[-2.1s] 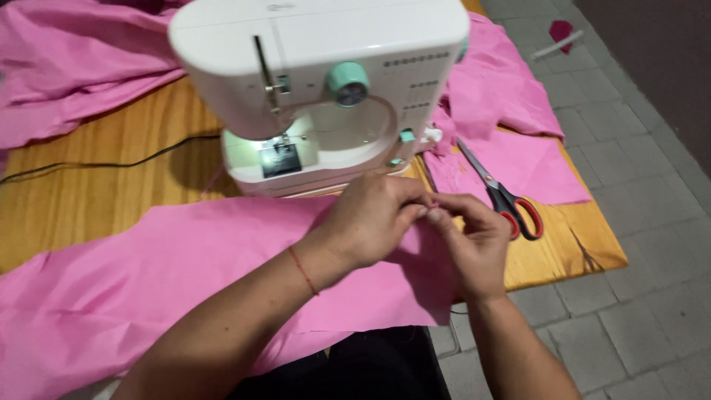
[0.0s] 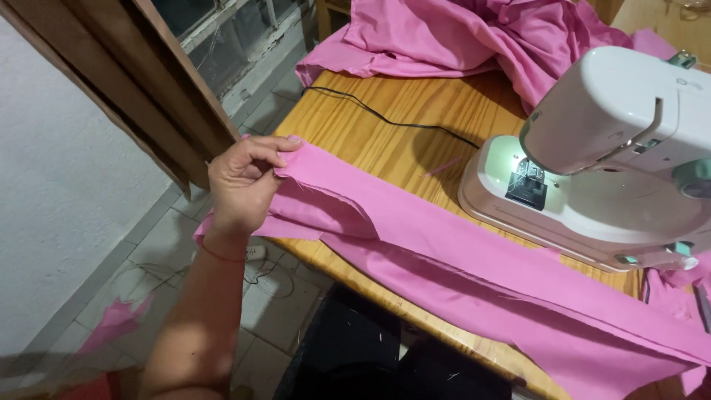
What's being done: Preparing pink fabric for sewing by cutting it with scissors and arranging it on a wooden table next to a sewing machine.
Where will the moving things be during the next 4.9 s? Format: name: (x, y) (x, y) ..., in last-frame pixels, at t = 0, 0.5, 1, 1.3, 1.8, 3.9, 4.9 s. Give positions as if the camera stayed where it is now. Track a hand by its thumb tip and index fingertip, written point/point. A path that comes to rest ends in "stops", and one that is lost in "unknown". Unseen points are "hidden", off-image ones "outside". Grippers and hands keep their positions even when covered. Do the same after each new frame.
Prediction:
long pink fabric garment piece: (455, 267) (451, 269) (409, 245) (419, 250) (432, 255) (444, 269) (442, 255)
left hand: (299, 163)/(286, 168) (277, 150)/(268, 150) unknown

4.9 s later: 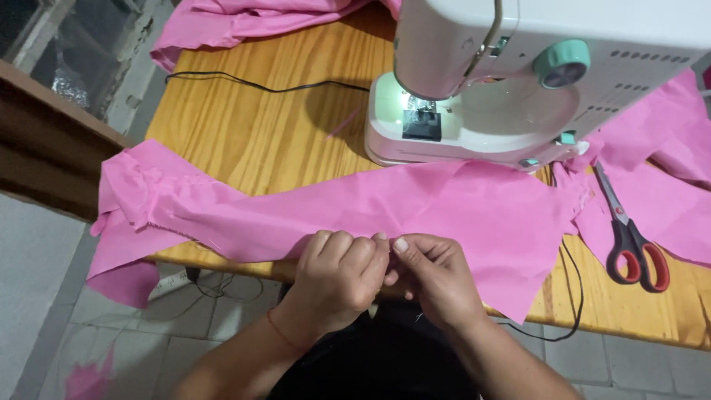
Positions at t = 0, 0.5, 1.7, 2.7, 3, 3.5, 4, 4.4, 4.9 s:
long pink fabric garment piece: (355, 211) (410, 205) (376, 257) (394, 246) (377, 247) (375, 258) (376, 261) (375, 266) (377, 269)
scissors with black and red handles: (622, 226) (622, 226) (622, 226) (628, 237) (688, 267) (492, 265) (484, 262) (479, 260) (476, 260)
left hand: (384, 246)/(381, 237) (416, 242)/(404, 241) (493, 206)/(494, 211) (448, 191)/(448, 192) (451, 191)/(459, 193) (450, 204)/(458, 209) (452, 201)/(459, 207) (452, 208)/(464, 207) (454, 211)/(464, 210)
right hand: (397, 241)/(386, 263) (410, 244)/(404, 259) (395, 279)/(399, 270) (629, 259)/(647, 279) (683, 313)/outside (473, 313)/(520, 295) (463, 306)/(502, 300) (455, 305)/(498, 299) (447, 299)/(489, 302)

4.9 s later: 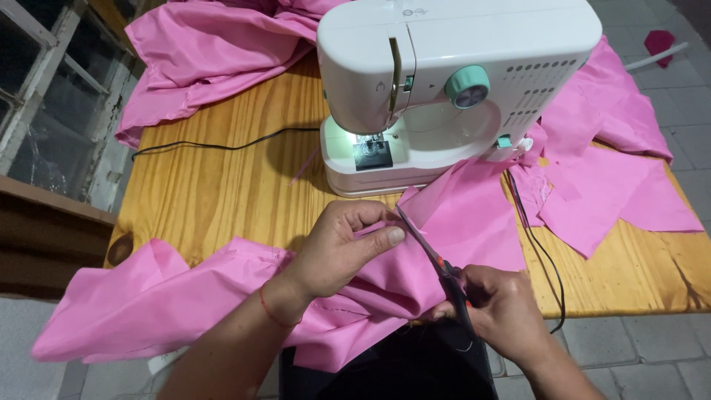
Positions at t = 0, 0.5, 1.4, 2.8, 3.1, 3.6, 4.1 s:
long pink fabric garment piece: (344, 302) (346, 303) (339, 285) (213, 219) (223, 186) (230, 208) (285, 221)
scissors with black and red handles: (446, 271) (443, 274) (608, 233) hidden hidden hidden (489, 305)
left hand: (404, 232)/(415, 229) (403, 236)/(414, 234) (372, 209)/(378, 211) (46, 125)/(63, 122) (81, 140)/(86, 140) (131, 148)/(138, 141) (138, 169)/(140, 162)
right hand: (429, 314)/(469, 308) (428, 319)/(469, 309) (615, 263)/(638, 265) (270, 243)/(262, 236) (249, 232)/(234, 210) (239, 318)/(226, 293) (422, 224)/(405, 222)

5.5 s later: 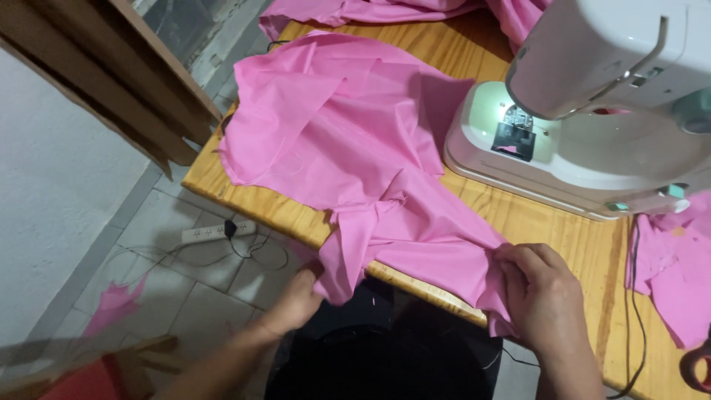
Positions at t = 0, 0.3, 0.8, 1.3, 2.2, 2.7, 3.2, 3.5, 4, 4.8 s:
long pink fabric garment piece: (361, 172) (357, 197) (379, 166) (368, 154) (335, 142) (226, 169) (277, 180) (426, 217) (430, 215) (514, 245)
left hand: (339, 305)/(329, 259) (270, 298)/(293, 303) (380, 108)/(378, 114) (332, 207)/(332, 223) (344, 232)/(313, 250) outside/(57, 225) (226, 74)/(237, 74) (304, 101)/(313, 103) (404, 138)/(429, 156) (405, 178)/(402, 186)
right hand: (505, 260)/(498, 254) (502, 261)/(492, 257) (515, 285)/(498, 270) (532, 291)/(541, 278) (389, 284)/(363, 243) (326, 145)/(344, 105) (434, 251)/(439, 229) (568, 298)/(578, 273) (412, 241)/(443, 203) (409, 199)/(410, 191)

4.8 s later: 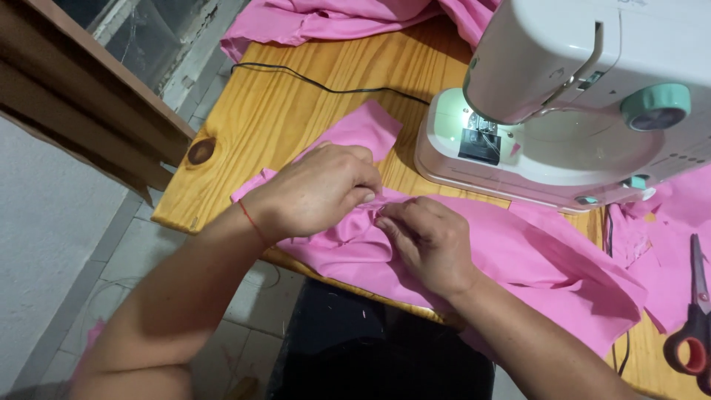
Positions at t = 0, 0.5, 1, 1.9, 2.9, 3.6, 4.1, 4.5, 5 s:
long pink fabric garment piece: (483, 256) (493, 258) (494, 258) (490, 241) (463, 231) (475, 238) (461, 235) (475, 233) (458, 241)
left hand: (370, 197)/(369, 205) (375, 201)/(381, 214) (369, 203)/(387, 217) (311, 215)/(310, 219) (276, 247)/(283, 255) (314, 190)/(304, 198) (281, 222)/(292, 210) (349, 193)/(377, 174) (312, 285)/(310, 288)
right hand: (377, 217)/(378, 209) (393, 218)/(395, 212) (393, 214)/(399, 216) (530, 203)/(522, 208) (525, 202)/(521, 205) (507, 209)/(510, 213) (502, 209)/(511, 208) (506, 209)/(513, 209) (509, 204)/(513, 207)

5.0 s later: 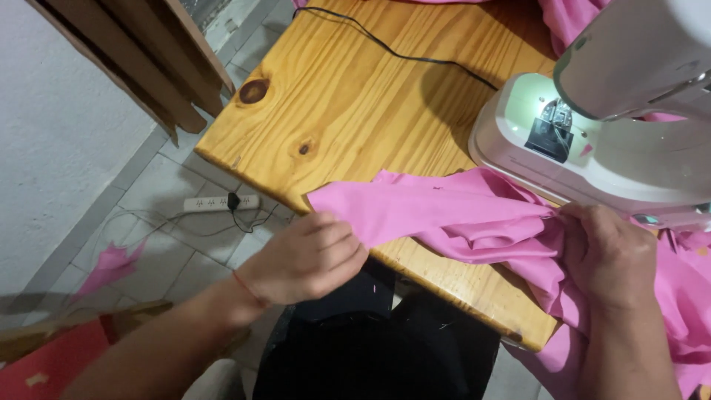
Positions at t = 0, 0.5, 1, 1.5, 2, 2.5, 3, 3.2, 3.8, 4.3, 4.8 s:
long pink fabric garment piece: (511, 233) (506, 229) (525, 230) (519, 227) (516, 227) (515, 226) (521, 225) (524, 226) (605, 221) (551, 246) (547, 253)
left hand: (360, 246)/(354, 250) (346, 239)/(351, 229) (332, 160)/(333, 157) (331, 160)/(337, 142) (312, 188)/(336, 183) (335, 198)/(342, 188) (334, 186)/(331, 190) (325, 170)/(326, 172) (354, 9)/(367, 40) (370, 100)/(365, 92) (417, 112)/(427, 118)
right hand: (564, 209)/(567, 213) (577, 208)/(575, 207) (576, 219)/(572, 215) (573, 217)/(574, 213) (566, 221)/(563, 216) (568, 220)/(565, 215) (601, 212)/(601, 211) (599, 213)/(602, 211) outside (612, 218)/(608, 215) (602, 238)/(597, 237)

